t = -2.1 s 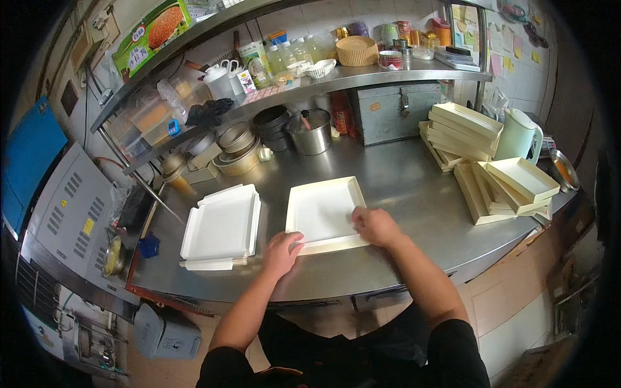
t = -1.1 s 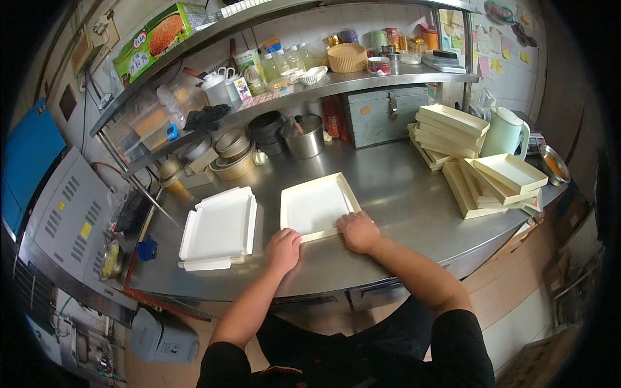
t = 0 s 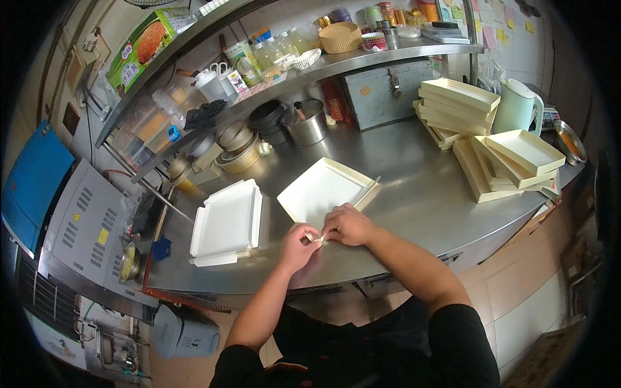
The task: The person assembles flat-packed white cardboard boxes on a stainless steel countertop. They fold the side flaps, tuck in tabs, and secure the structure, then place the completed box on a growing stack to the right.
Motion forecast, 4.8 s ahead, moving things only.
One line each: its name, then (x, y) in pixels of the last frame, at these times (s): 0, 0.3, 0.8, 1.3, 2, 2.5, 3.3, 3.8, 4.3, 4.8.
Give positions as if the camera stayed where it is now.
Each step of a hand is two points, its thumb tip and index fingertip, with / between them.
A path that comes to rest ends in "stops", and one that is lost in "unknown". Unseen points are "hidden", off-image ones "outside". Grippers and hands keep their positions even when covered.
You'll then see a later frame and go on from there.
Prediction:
white and cream cardboard box: (326, 196) (321, 200) (316, 207) (317, 207) (317, 207) (318, 207) (317, 207) (312, 201) (319, 180) (331, 176)
left hand: (319, 242)/(314, 235) (319, 249)/(320, 237) (316, 258)/(316, 243) (320, 259)/(320, 245) (323, 260)/(318, 250) (331, 256)/(326, 244) (332, 257)/(322, 249) (324, 233)/(324, 229) (330, 223)/(322, 213) (331, 223)/(328, 214)
right hand: (329, 239)/(325, 235) (331, 242)/(327, 238) (337, 249)/(329, 239) (334, 252)/(330, 246) (334, 252)/(333, 245) (335, 252)/(336, 242) (336, 252)/(331, 245) (333, 234)/(335, 224) (349, 229)/(335, 210) (344, 217)/(336, 204)

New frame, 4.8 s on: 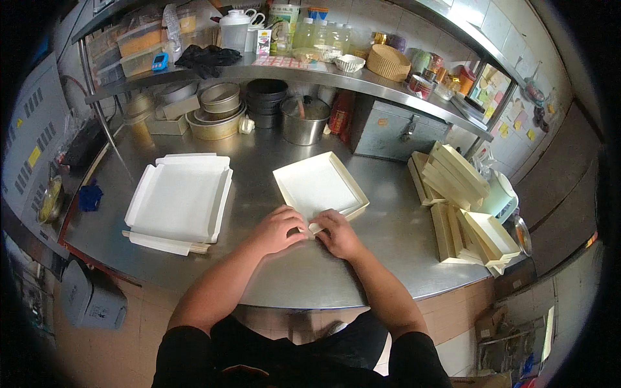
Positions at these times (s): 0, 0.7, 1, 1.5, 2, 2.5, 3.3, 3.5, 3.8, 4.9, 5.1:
white and cream cardboard box: (319, 189) (318, 194) (316, 196) (311, 203) (301, 208) (297, 209) (297, 210) (297, 211) (299, 210) (310, 198) (332, 206)
left hand: (303, 238)/(303, 228) (303, 238)/(306, 228) (296, 242)/(303, 223) (299, 254)/(299, 230) (291, 259)/(287, 249) (292, 264)/(288, 247) (291, 263)/(288, 245) (289, 263)/(288, 252) (294, 265)/(295, 260) (292, 244)/(290, 239) (297, 243)/(298, 235)
right hand: (316, 235)/(313, 220) (313, 239)/(315, 224) (308, 246)/(308, 233) (306, 256)/(301, 241) (309, 266)/(308, 260) (310, 271)/(308, 259) (309, 271)/(309, 261) (309, 271)/(309, 260) (308, 271)/(307, 260) (309, 240)/(309, 223) (316, 239)/(312, 232)

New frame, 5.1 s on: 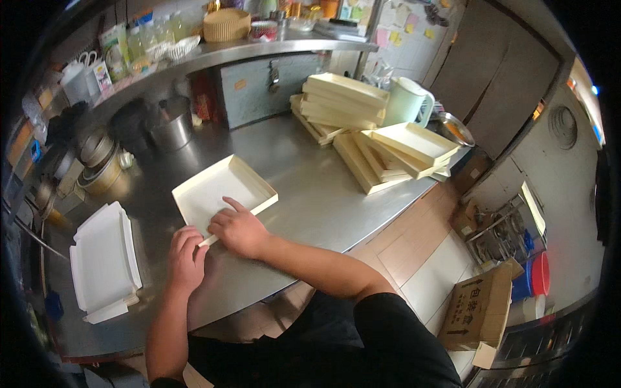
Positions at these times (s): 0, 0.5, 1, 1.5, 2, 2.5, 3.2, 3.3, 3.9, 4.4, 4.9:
white and cream cardboard box: (224, 195) (448, 135) (398, 139) (406, 142) stops
white and cream cardboard box: (105, 262) (104, 262) (102, 263) (187, 240) (203, 219) (205, 202) (209, 204) (208, 205) (197, 212) (193, 216) (191, 220)
left hand: (206, 250)/(201, 242) (130, 312)/(119, 298) (119, 296)/(118, 292) (218, 261)/(216, 254) (206, 272)/(201, 269) (200, 259)/(196, 256) (213, 267)/(207, 255) (210, 270)/(208, 257) (207, 278)/(200, 263) (206, 274)/(204, 258) (212, 279)/(208, 266)
right hand: (222, 236)/(215, 231) (467, 181)/(469, 171) (439, 166)/(440, 144) (250, 278)/(238, 268) (243, 254)/(243, 247) (221, 252)/(212, 251) (217, 259)/(212, 248) (216, 261)/(211, 249) (218, 273)/(198, 243) (220, 274)/(198, 242) (221, 277)/(206, 252)

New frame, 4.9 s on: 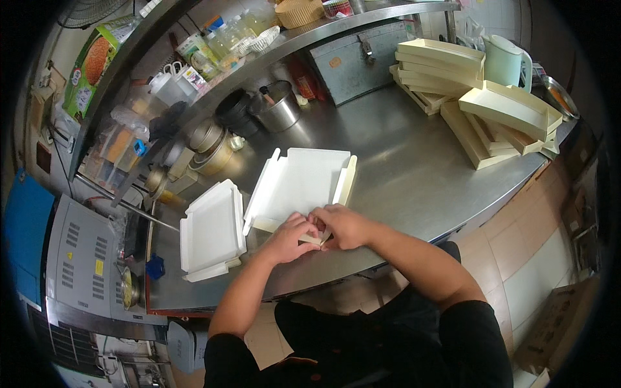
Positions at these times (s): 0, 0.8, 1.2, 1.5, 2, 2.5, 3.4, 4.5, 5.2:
white and cream cardboard box: (302, 192) (302, 190) (304, 189) (315, 176) (326, 174) (321, 179) (340, 176) (339, 197) (338, 196)
left hand: (316, 248)/(314, 235) (316, 248)/(310, 242) (324, 247)/(314, 236) (297, 227)/(300, 220) (327, 222)/(325, 217) (326, 220)/(314, 218) (339, 225)/(334, 225) (333, 252)/(327, 243) (332, 254)/(331, 243)
right hand: (325, 247)/(313, 222) (326, 247)/(322, 235) (325, 244)/(323, 234) (338, 209)/(341, 205) (338, 227)/(336, 219) (354, 219)/(345, 212) (374, 200)/(377, 194) (357, 252)/(353, 245) (358, 252)/(350, 251)

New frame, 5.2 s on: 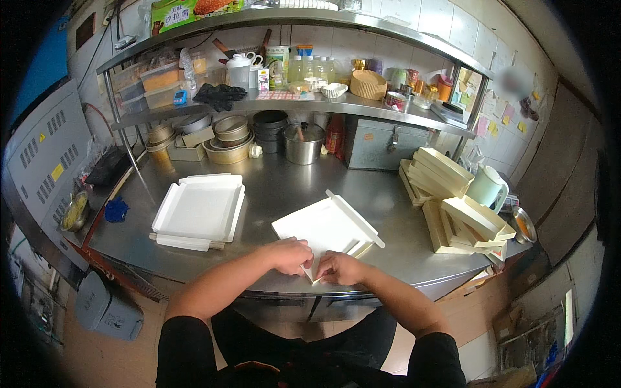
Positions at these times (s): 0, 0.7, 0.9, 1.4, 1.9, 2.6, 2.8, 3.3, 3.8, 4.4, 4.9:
white and cream cardboard box: (326, 233) (326, 233) (326, 233) (327, 233) (319, 234) (323, 238) (323, 234) (315, 240) (312, 233) (312, 223) (310, 219)
left hand: (301, 276)/(303, 267) (300, 274)/(305, 272) (300, 274)/(306, 272) (299, 272)/(304, 262) (286, 270)/(286, 257) (306, 290)/(306, 281) (284, 268)/(291, 264) (286, 269)/(281, 254) (291, 268)/(288, 261) (295, 261)/(296, 261) (290, 263)/(289, 254)
right hand: (323, 283)/(317, 279) (324, 283)/(316, 279) (323, 283)/(317, 279) (324, 284)/(318, 281) (323, 285)/(316, 283) (320, 285)/(315, 280) (332, 271)/(338, 268) (344, 276)/(349, 258) (348, 257)/(350, 252) (316, 255)/(314, 250) (299, 260)/(298, 257)

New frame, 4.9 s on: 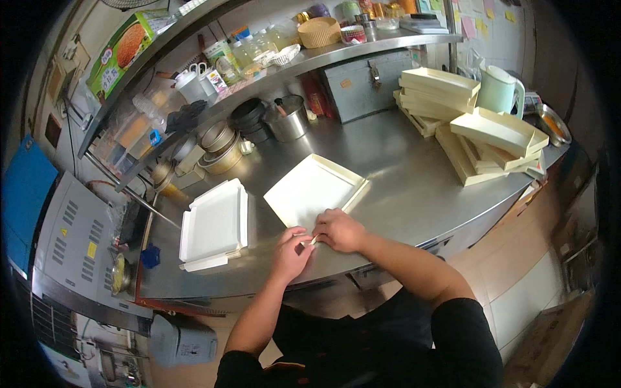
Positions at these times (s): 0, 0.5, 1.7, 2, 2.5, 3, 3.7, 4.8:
white and cream cardboard box: (315, 194) (309, 203) (305, 210) (308, 208) (307, 209) (314, 206) (328, 212) (328, 217)
left hand: (311, 246)/(306, 237) (307, 255)/(306, 244) (313, 265)/(312, 248) (316, 261)/(310, 251) (322, 263)/(310, 251) (308, 252)/(305, 249) (326, 264)/(316, 261) (320, 271)/(314, 252)
right hand: (318, 241)/(316, 237) (321, 251)/(317, 247) (321, 260)/(320, 252) (319, 259)/(320, 248) (324, 258)/(321, 251) (327, 247)/(333, 240) (338, 262)/(325, 247) (333, 282)/(320, 268)

